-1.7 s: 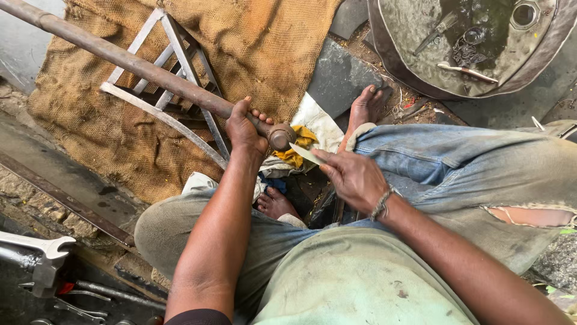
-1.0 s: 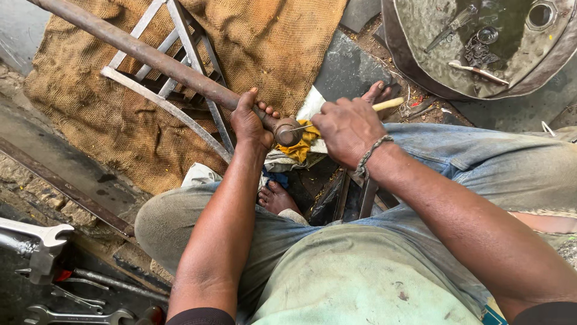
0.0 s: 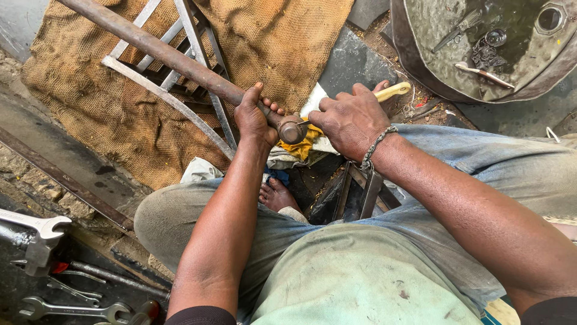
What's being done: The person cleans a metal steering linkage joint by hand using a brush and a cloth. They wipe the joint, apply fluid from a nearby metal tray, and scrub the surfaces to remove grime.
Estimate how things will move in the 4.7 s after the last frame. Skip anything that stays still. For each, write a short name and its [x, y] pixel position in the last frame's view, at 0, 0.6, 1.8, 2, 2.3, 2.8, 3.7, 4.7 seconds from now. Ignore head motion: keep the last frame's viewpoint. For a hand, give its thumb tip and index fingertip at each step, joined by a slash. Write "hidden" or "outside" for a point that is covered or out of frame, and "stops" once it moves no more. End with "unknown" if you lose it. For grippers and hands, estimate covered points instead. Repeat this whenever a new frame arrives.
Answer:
rusty steering linkage rod: [177, 61] [171, 60] [182, 59] [176, 55] [183, 59] [195, 63] [218, 85] [223, 81]
yellow-handled knife: [357, 105] [366, 131] [375, 123] [358, 117] [372, 121] [374, 179] [326, 93] [259, 102]
left hand: [259, 84]/[258, 94] [257, 83]/[260, 92] [260, 84]/[264, 96] [262, 80]/[263, 91] [263, 80]/[264, 91] [268, 81]/[270, 82] [261, 91]/[266, 102] [266, 94]/[264, 99]
right hand: [327, 123]/[322, 124] [336, 148]/[339, 153] [339, 134]/[334, 134] [334, 124]/[325, 126] [339, 128]/[331, 128] [350, 153]/[343, 139] [302, 124]/[299, 120] [285, 135]/[286, 134]

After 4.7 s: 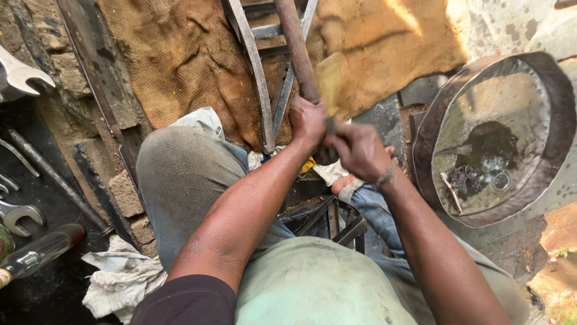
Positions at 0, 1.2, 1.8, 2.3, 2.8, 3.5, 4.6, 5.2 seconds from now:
yellow-handled knife: [330, 101] [357, 116] [357, 110] [362, 111] [369, 112] [358, 110] [361, 97] [342, 106]
right hand: [330, 142]/[329, 141] [339, 139]/[341, 136] [340, 130]/[341, 128] [343, 129]/[344, 128] [344, 132]/[346, 138] [339, 133]/[336, 135] [343, 122]/[340, 126] [332, 133]/[332, 129]

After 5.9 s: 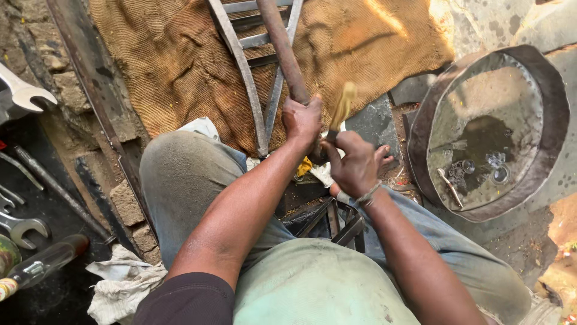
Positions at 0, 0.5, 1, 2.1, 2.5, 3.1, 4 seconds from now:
yellow-handled knife: [336, 125] [356, 184] [385, 121] [379, 154] [368, 119] [320, 122] [382, 158]
left hand: [317, 99]/[308, 103] [323, 98]/[311, 102] [324, 98]/[320, 106] stops
right hand: [324, 144]/[327, 142] [352, 176]/[349, 171] [358, 131]/[352, 133] [344, 148]/[345, 144] [338, 134]/[334, 132] [316, 148]/[318, 144] [349, 156]/[348, 154]

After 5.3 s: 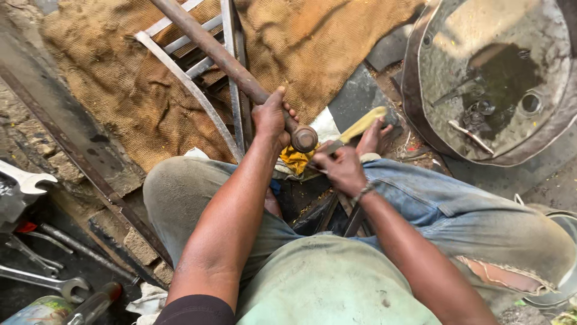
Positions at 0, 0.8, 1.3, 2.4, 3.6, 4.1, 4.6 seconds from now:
rusty steering linkage rod: [223, 59] [216, 50] [219, 55] [233, 67] [237, 68] [240, 72] [242, 69]
yellow-handled knife: [345, 137] [343, 138] [367, 161] [349, 169] [350, 169] [336, 169] [342, 166]
left hand: [282, 87]/[281, 96] [282, 87]/[281, 96] [282, 85]/[280, 97] [281, 92]/[264, 99] [283, 93]/[269, 98] stops
right hand: [318, 150]/[318, 151] [312, 151]/[309, 151] [344, 167]/[335, 136] [332, 164]/[323, 153] [329, 165]/[320, 153] [324, 169]/[320, 160] [328, 166]/[325, 157]

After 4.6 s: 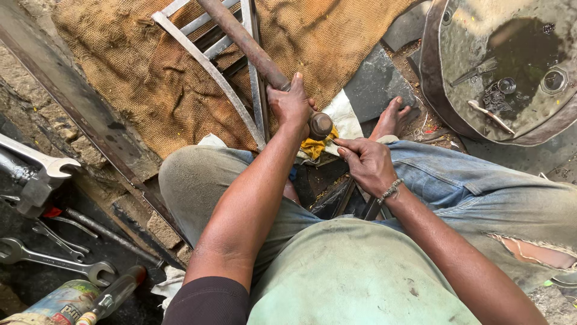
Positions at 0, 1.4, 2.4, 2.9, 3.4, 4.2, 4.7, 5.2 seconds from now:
rusty steering linkage rod: [252, 51] [251, 51] [257, 53] [251, 55] [257, 58] [262, 58] [260, 56] [255, 55]
yellow-handled knife: [355, 151] [341, 159] [334, 169] [354, 181] [358, 172] [342, 173] [343, 181] [357, 183]
left hand: [299, 74]/[281, 82] [300, 72]/[286, 81] [303, 69]/[290, 79] [302, 73]/[295, 81] [299, 68]/[300, 79] [303, 70]/[307, 85] [303, 68]/[306, 85] [298, 69]/[303, 89]
right hand: [341, 150]/[338, 141] [329, 144]/[328, 148] [319, 132]/[320, 143] [329, 152]/[331, 160] [331, 149]/[333, 157] [325, 140]/[324, 148] [328, 142]/[326, 152] [335, 148]/[334, 158]

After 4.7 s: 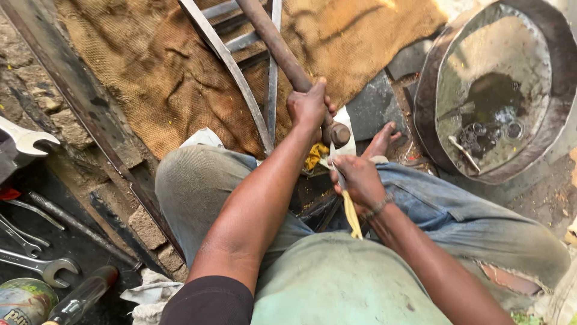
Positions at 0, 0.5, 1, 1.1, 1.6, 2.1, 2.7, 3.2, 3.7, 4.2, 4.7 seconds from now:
rusty steering linkage rod: [284, 56] [280, 54] [269, 31] [259, 17] [256, 12] [260, 21] [261, 15] [261, 11] [256, 5] stops
yellow-handled knife: [345, 190] [358, 195] [393, 148] [389, 149] [383, 162] [373, 168] [357, 167] [358, 167] [364, 169] [354, 169] [364, 160]
left hand: [324, 77]/[323, 93] [319, 77]/[319, 97] [305, 75]/[302, 84] [304, 77]/[294, 87] [301, 75]/[291, 84] [302, 78]/[294, 87] [304, 74]/[296, 85] [305, 76]/[295, 84] [297, 71]/[296, 85] [310, 73]/[298, 86] [303, 76]/[297, 92]
right hand: [336, 152]/[332, 161] [341, 158]/[338, 167] [353, 143]/[354, 144] [352, 145]/[354, 148] [344, 149]/[349, 154] [345, 155]/[347, 157] [335, 150]/[338, 160] [349, 150]/[347, 162] [339, 152]/[339, 156] [335, 148]/[333, 159] [343, 144]/[338, 141]

